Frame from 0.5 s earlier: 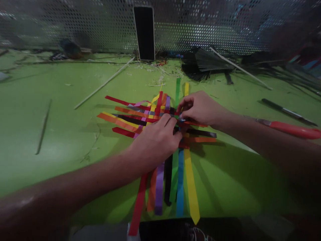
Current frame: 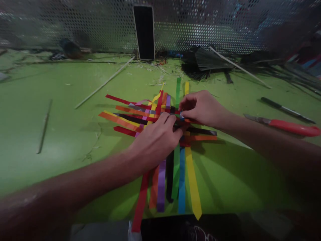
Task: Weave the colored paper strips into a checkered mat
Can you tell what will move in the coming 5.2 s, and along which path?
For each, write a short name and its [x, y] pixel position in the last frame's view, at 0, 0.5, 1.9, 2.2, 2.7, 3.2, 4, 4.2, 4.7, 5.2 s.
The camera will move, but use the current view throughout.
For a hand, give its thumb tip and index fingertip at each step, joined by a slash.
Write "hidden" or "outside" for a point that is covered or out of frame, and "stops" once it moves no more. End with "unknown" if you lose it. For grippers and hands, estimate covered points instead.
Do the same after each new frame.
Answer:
woven mat of colored paper strips: [161, 129] [161, 129] [165, 126] [163, 127] [163, 126] [170, 123] [164, 131] [164, 126] [165, 124] [163, 123]
left hand: [172, 131]/[178, 129] [173, 131]/[178, 128] [170, 130]/[183, 126] [169, 130]/[186, 123] [171, 131]/[183, 122] [163, 111]/[177, 107] [131, 136]/[132, 132] [147, 139]/[142, 132] [145, 140]/[145, 135] [147, 140]/[149, 135]
right hand: [181, 115]/[179, 112] [181, 116]/[178, 114] [202, 118]/[185, 122] [200, 120]/[183, 118] [200, 122]/[182, 117] [208, 112]/[189, 110] [185, 125]/[173, 129] [154, 119]/[145, 113] [159, 117]/[144, 113] [159, 118]/[147, 115]

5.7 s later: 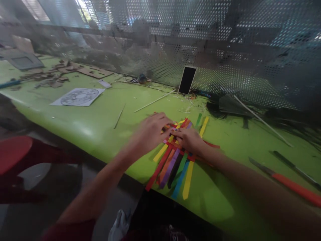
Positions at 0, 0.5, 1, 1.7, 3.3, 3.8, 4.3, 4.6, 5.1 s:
woven mat of colored paper strips: [178, 141] [181, 143] [181, 141] [181, 142] [178, 149] [183, 158] [195, 155] [193, 153] [196, 156]
left hand: [170, 129]/[173, 127] [169, 131]/[172, 128] [179, 142]/[179, 135] [181, 139]/[179, 129] unknown
right hand: [178, 136]/[170, 133] [191, 132]/[182, 133] [186, 127]/[182, 127] [189, 135]/[185, 135] [198, 134]/[199, 137] [226, 185]/[216, 182] [209, 168]/[200, 167] [228, 183]/[219, 180] [210, 166]/[212, 146]

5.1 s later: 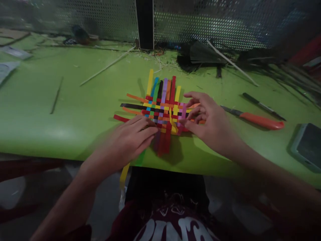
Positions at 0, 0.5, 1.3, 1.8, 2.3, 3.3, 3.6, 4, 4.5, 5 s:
left hand: [154, 136]/[158, 132] [162, 128]/[167, 125] [167, 138]/[172, 134] [166, 139]/[174, 132] [161, 135]/[169, 130] [161, 131]/[156, 106] [162, 138]/[162, 138] [163, 141]/[165, 141] [161, 142]/[165, 140] [163, 142]/[168, 140]
right hand: [181, 120]/[181, 97] [177, 122]/[174, 114] [200, 136]/[188, 130] [191, 134]/[180, 123] [196, 124]/[183, 112] [170, 128]/[169, 127] [166, 128]/[168, 124] [183, 129]/[173, 126] [186, 130]/[182, 135] [185, 132]/[180, 137]

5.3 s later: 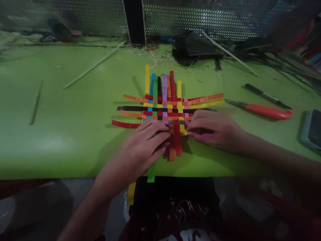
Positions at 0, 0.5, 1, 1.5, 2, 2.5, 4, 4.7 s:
left hand: [170, 144]/[173, 137] [168, 140]/[173, 136] [166, 137]/[169, 131] [167, 137]/[170, 131] [166, 135]/[172, 130] [167, 138]/[174, 133] [167, 138]/[176, 130] [173, 135]/[170, 130]
right hand: [189, 134]/[186, 134] [192, 133]/[194, 137] [190, 136]/[188, 139] [186, 135]/[185, 138] [200, 132]/[196, 135] [200, 130]/[193, 133] [193, 131]/[191, 134] [193, 129]/[189, 133]

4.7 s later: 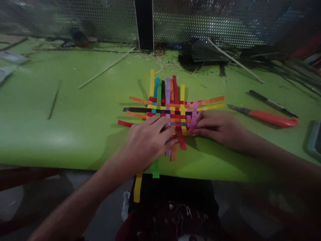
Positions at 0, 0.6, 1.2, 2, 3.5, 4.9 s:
left hand: [174, 136]/[171, 132] [176, 128]/[172, 131] [176, 132]/[171, 135] [172, 133]/[172, 133] [152, 133]/[155, 134] [157, 142]/[170, 134]
right hand: [193, 132]/[190, 135] [193, 132]/[190, 136] [196, 133]/[190, 138] [192, 131]/[200, 135] [195, 138]/[185, 136] [195, 141]/[188, 139]

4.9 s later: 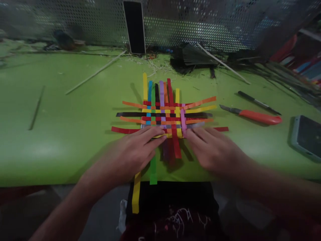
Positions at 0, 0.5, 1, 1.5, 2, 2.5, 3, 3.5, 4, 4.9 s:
left hand: [154, 147]/[167, 138] [154, 143]/[166, 132] [155, 134]/[157, 135] [151, 133]/[153, 135] [155, 137]/[157, 137] [171, 162]/[164, 136] [166, 154]/[165, 144] [158, 148]/[165, 146] [167, 161]/[167, 145] [163, 156]/[165, 147]
right hand: [192, 144]/[184, 142] [192, 141]/[186, 143] [168, 131]/[162, 133] [162, 137]/[161, 135] [165, 132]/[167, 125] [171, 133]/[168, 127] [172, 132]/[169, 127] [175, 134]/[170, 129] [175, 135]/[170, 131] [176, 135]/[170, 133]

